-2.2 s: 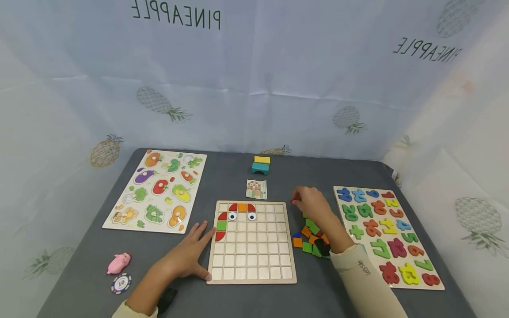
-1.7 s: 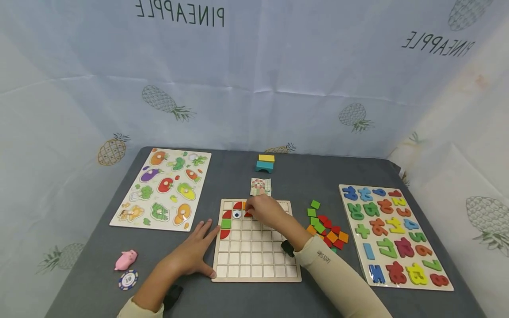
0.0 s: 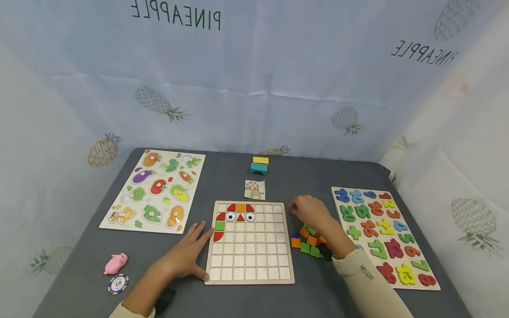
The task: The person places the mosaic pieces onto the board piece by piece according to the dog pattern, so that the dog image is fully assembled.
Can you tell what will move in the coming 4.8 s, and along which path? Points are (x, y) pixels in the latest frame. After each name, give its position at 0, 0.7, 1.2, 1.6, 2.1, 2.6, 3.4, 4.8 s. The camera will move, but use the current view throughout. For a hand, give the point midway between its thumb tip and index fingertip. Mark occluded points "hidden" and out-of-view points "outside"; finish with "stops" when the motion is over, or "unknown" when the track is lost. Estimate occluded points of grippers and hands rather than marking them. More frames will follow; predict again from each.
red quarter-circle tile: (316, 219) (315, 217) (279, 215) (252, 226) stops
red quarter-circle tile: (321, 226) (321, 226) (321, 226) (321, 226) (321, 226) (321, 226) (321, 226) (252, 236)
right hand: (291, 212) (314, 223) (277, 216) (250, 224) (248, 228) (251, 232) (320, 226) (252, 240)

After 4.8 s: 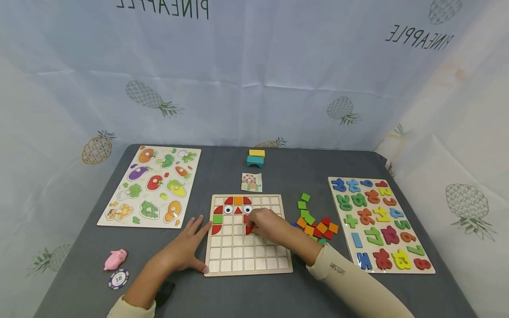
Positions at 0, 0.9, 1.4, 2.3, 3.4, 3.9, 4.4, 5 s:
red quarter-circle tile: (326, 222) (326, 222) (326, 222) (324, 222) (229, 218) stops
right hand: (249, 232) (246, 234) (271, 222) (324, 225) (227, 219) (224, 221) (229, 224) (296, 222)

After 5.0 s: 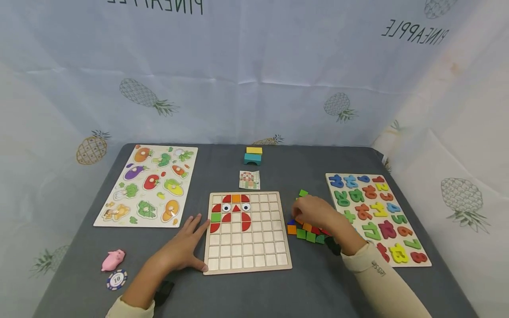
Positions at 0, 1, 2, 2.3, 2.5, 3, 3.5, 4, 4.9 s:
red quarter-circle tile: hidden (311, 216) (226, 229) stops
orange square tile: (292, 230) (292, 230) (292, 230) (292, 230) (292, 230) (292, 230) (291, 230) (290, 230) (237, 228)
right hand: (294, 219) (311, 222) (223, 229) (224, 229) (225, 230) (225, 231) (275, 226) (292, 235) (235, 231)

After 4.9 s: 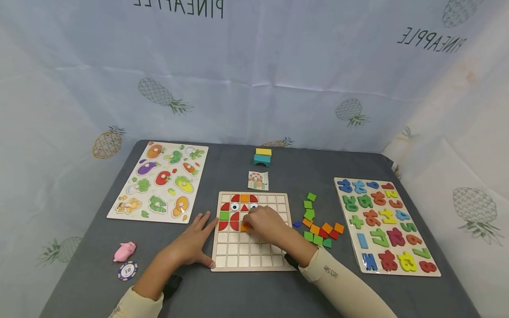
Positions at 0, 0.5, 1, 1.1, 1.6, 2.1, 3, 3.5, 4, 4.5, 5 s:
green square tile: (312, 197) (312, 197) (312, 197) (309, 196) (303, 199) (247, 239) stops
green square tile: (308, 204) (308, 204) (308, 204) (308, 204) (308, 204) (308, 204) (308, 204) (306, 204) (304, 204) (255, 233) (242, 250)
right hand: (243, 230) (247, 228) (305, 197) (310, 199) (302, 200) (246, 244) (245, 242) (288, 208) (305, 205) (253, 239) (241, 252)

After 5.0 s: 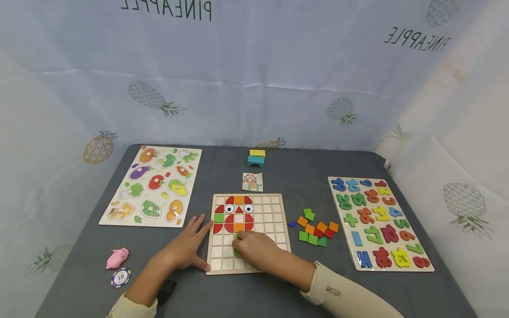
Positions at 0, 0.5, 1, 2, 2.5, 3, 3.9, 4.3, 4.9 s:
green square tile: (309, 214) (309, 214) (307, 213) (238, 266) stops
orange square tile: (302, 221) (302, 221) (302, 221) (302, 221) (302, 221) (290, 223) (266, 228) (249, 242) (248, 240)
right hand: (236, 254) (265, 229) (309, 221) (237, 271) (238, 270) (288, 222) (261, 233) (247, 246) (249, 243)

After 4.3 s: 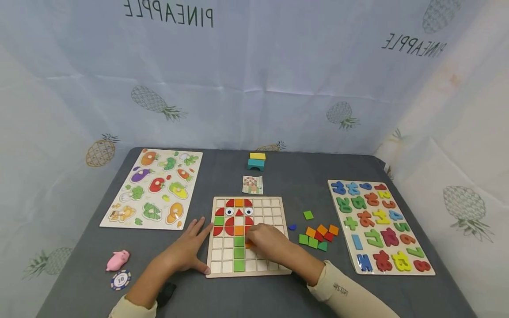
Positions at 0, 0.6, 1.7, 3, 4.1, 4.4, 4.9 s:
orange square tile: (310, 232) (310, 232) (305, 230) (250, 253) stops
orange square tile: (322, 230) (322, 230) (322, 230) (322, 230) (284, 229) (262, 238) (261, 241)
right hand: (247, 248) (249, 245) (301, 231) (276, 235) (281, 229) (257, 240) (262, 241)

